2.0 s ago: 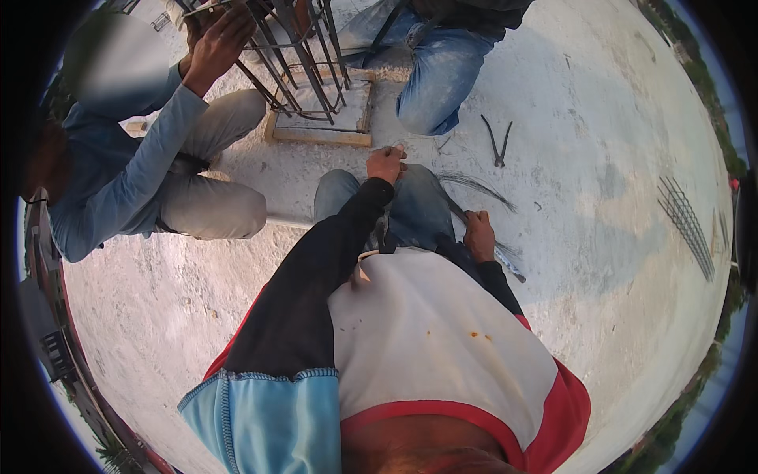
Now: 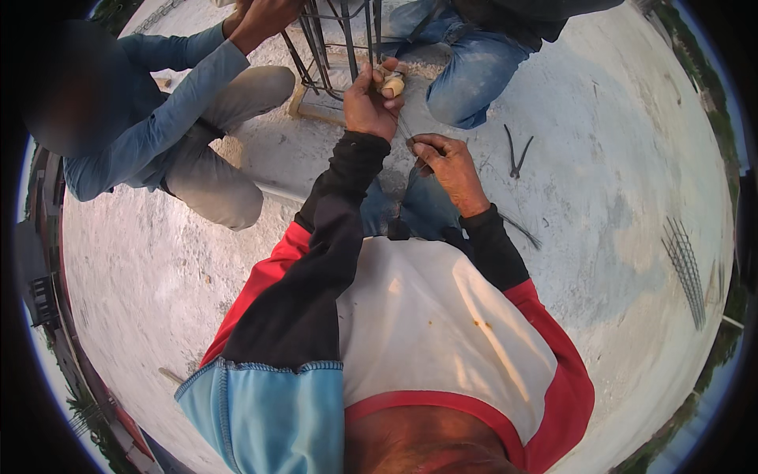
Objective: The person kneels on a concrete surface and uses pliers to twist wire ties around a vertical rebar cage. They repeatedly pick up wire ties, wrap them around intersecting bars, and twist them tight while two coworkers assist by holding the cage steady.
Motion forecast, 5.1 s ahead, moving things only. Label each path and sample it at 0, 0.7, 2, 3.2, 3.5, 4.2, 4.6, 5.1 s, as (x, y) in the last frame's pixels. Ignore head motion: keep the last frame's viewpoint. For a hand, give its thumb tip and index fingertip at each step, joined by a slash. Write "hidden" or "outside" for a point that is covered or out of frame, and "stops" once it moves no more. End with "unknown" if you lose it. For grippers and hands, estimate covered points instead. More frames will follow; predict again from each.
thin wire tie: (404, 128) (438, 129) (438, 52) outside outside outside (352, 5) (350, 11)
left hand: (366, 69)/(376, 82) (403, 129)/(415, 132) outside (352, 1)/outside (351, 4)/outside (348, 1)/outside (331, 40)/(327, 27) (332, 29)/(322, 30)
right hand: (418, 145)/(412, 144) (473, 138)/(465, 129) (457, 66)/(447, 64) outside outside outside outside outside

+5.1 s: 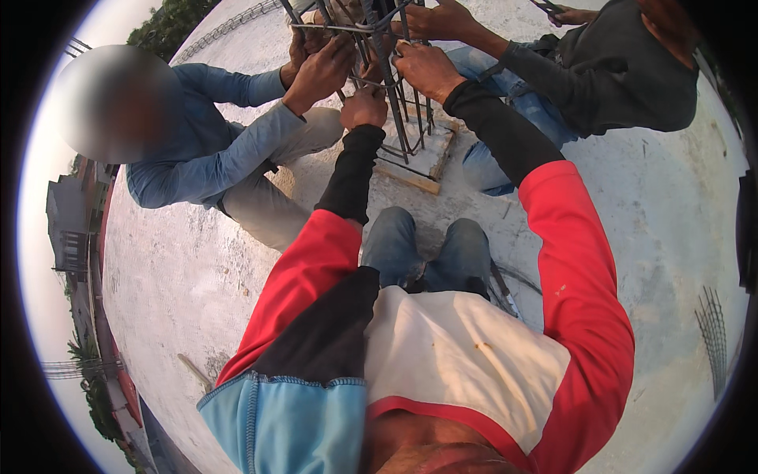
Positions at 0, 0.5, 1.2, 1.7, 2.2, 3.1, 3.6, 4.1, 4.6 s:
thin wire tie: (395, 78) (396, 82) (393, 94) (401, 111) (410, 128) (404, 125) hidden hidden hidden
left hand: (380, 92)/(372, 91) (381, 83)/(384, 91) (385, 97)/(394, 97) (402, 91)/(403, 97) (399, 91)/(404, 103) (397, 93)/(395, 98) (405, 91)/(392, 90) (391, 211)/(381, 211) (454, 229)/(453, 219)
right hand: (405, 67)/(401, 62) (407, 73)/(409, 73) (402, 102)/(402, 96) (398, 107)/(394, 113) (405, 140)/(407, 147) (403, 128)/(406, 124) (398, 102)/(401, 103) (544, 230)/(555, 234) (568, 237)/(573, 234)

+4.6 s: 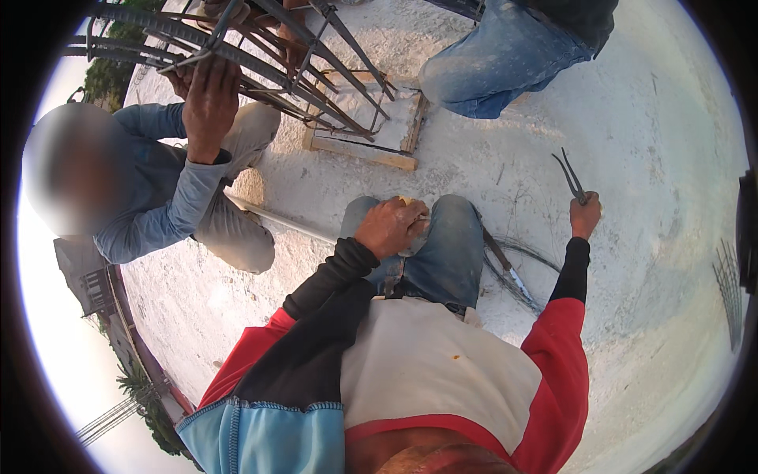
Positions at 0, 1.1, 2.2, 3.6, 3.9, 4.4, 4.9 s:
long-handled steel pliers: (574, 181) (355, 120) (330, 107) (319, 164) (310, 195) (330, 174) (286, 220)
left hand: (424, 226)/(422, 213) (303, 24)/(277, 15) (292, 12)/outside (272, 25)/(259, 7) (270, 28)/(261, 11) (278, 29)/(272, 27) (270, 34)/(262, 16)
right hand: (575, 200)/(582, 197) (406, 154)/(400, 120) (389, 137)/(397, 102) (348, 191)/(362, 152) (338, 203)/(345, 182) (350, 197)/(365, 173) (320, 219)/(308, 217)

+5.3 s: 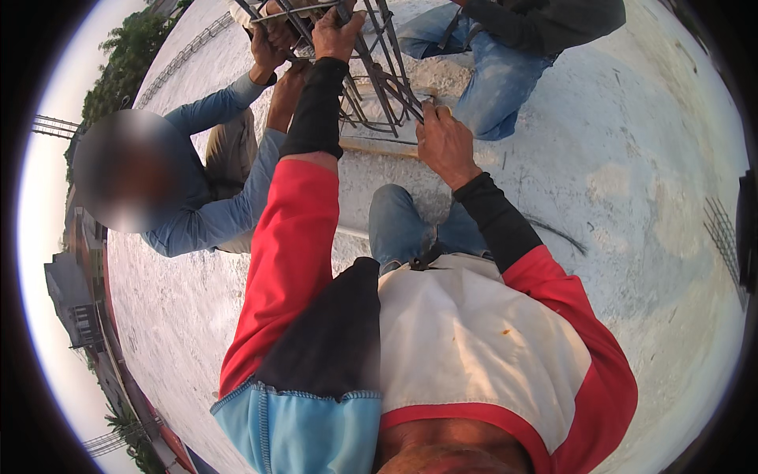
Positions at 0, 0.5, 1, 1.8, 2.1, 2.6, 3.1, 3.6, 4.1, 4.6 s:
long-handled steel pliers: (398, 91) (374, 118) (402, 84) (388, 87) (371, 93) (384, 77) (372, 95) (375, 100) (374, 119) (413, 134)
left hand: (364, 15)/(354, 13) (351, 25)/(344, 25) (353, 18)/(342, 17) (349, 24)/(337, 16) (353, 22)/(344, 16) (347, 24)/(335, 14) (354, 21)/(347, 21) (342, 23)/(334, 12) (336, 23)/(322, 7) unknown
right hand: (405, 128)/(411, 116) (387, 145)/(377, 146) (419, 108)/(416, 102) (410, 107)/(411, 108) (391, 105)/(378, 120) (402, 109)/(410, 88) (381, 114)/(374, 122) (390, 114)/(379, 118) (384, 140)/(375, 137) (409, 132)/(401, 115)

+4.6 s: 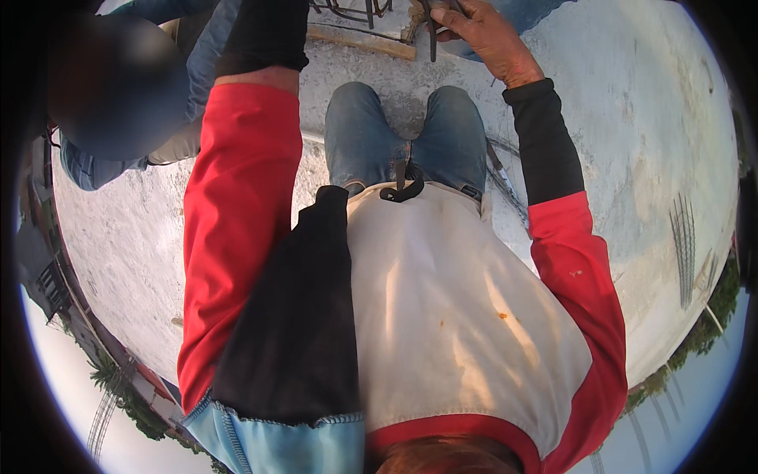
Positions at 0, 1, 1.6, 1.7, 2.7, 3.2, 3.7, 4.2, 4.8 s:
long-handled steel pliers: (435, 17) outside outside outside outside outside outside outside outside
right hand: (434, 12)/outside outside outside outside outside/(394, 12) outside outside outside outside/(432, 5)

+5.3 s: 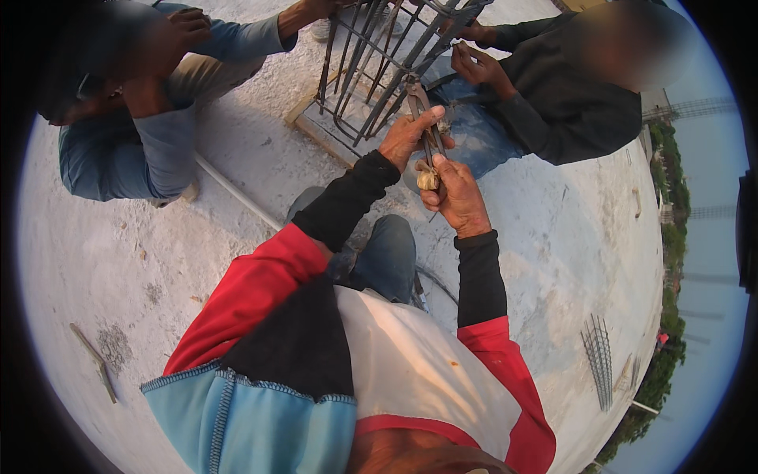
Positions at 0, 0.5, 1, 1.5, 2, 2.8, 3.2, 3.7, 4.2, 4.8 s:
long-handled steel pliers: (428, 130) (415, 125) (419, 147) (418, 129) (439, 245) (437, 287) stops
left hand: (436, 113)/(439, 133) (430, 118)/(418, 134) (273, 210)/(274, 210) (267, 228)/(269, 225) (250, 255)/(249, 252) outside (367, 470)/(365, 452) (410, 433)/(426, 417) (438, 441)/(445, 427) (416, 425)/(407, 408)
right hand: (438, 158)/(422, 165) (417, 167)/(404, 161) (426, 184)/(400, 180) (408, 150)/(408, 150) (436, 269)/(429, 270) (462, 402)/(457, 392) outside (446, 462)/(446, 449) (479, 458)/(474, 450) (531, 436)/(518, 436)

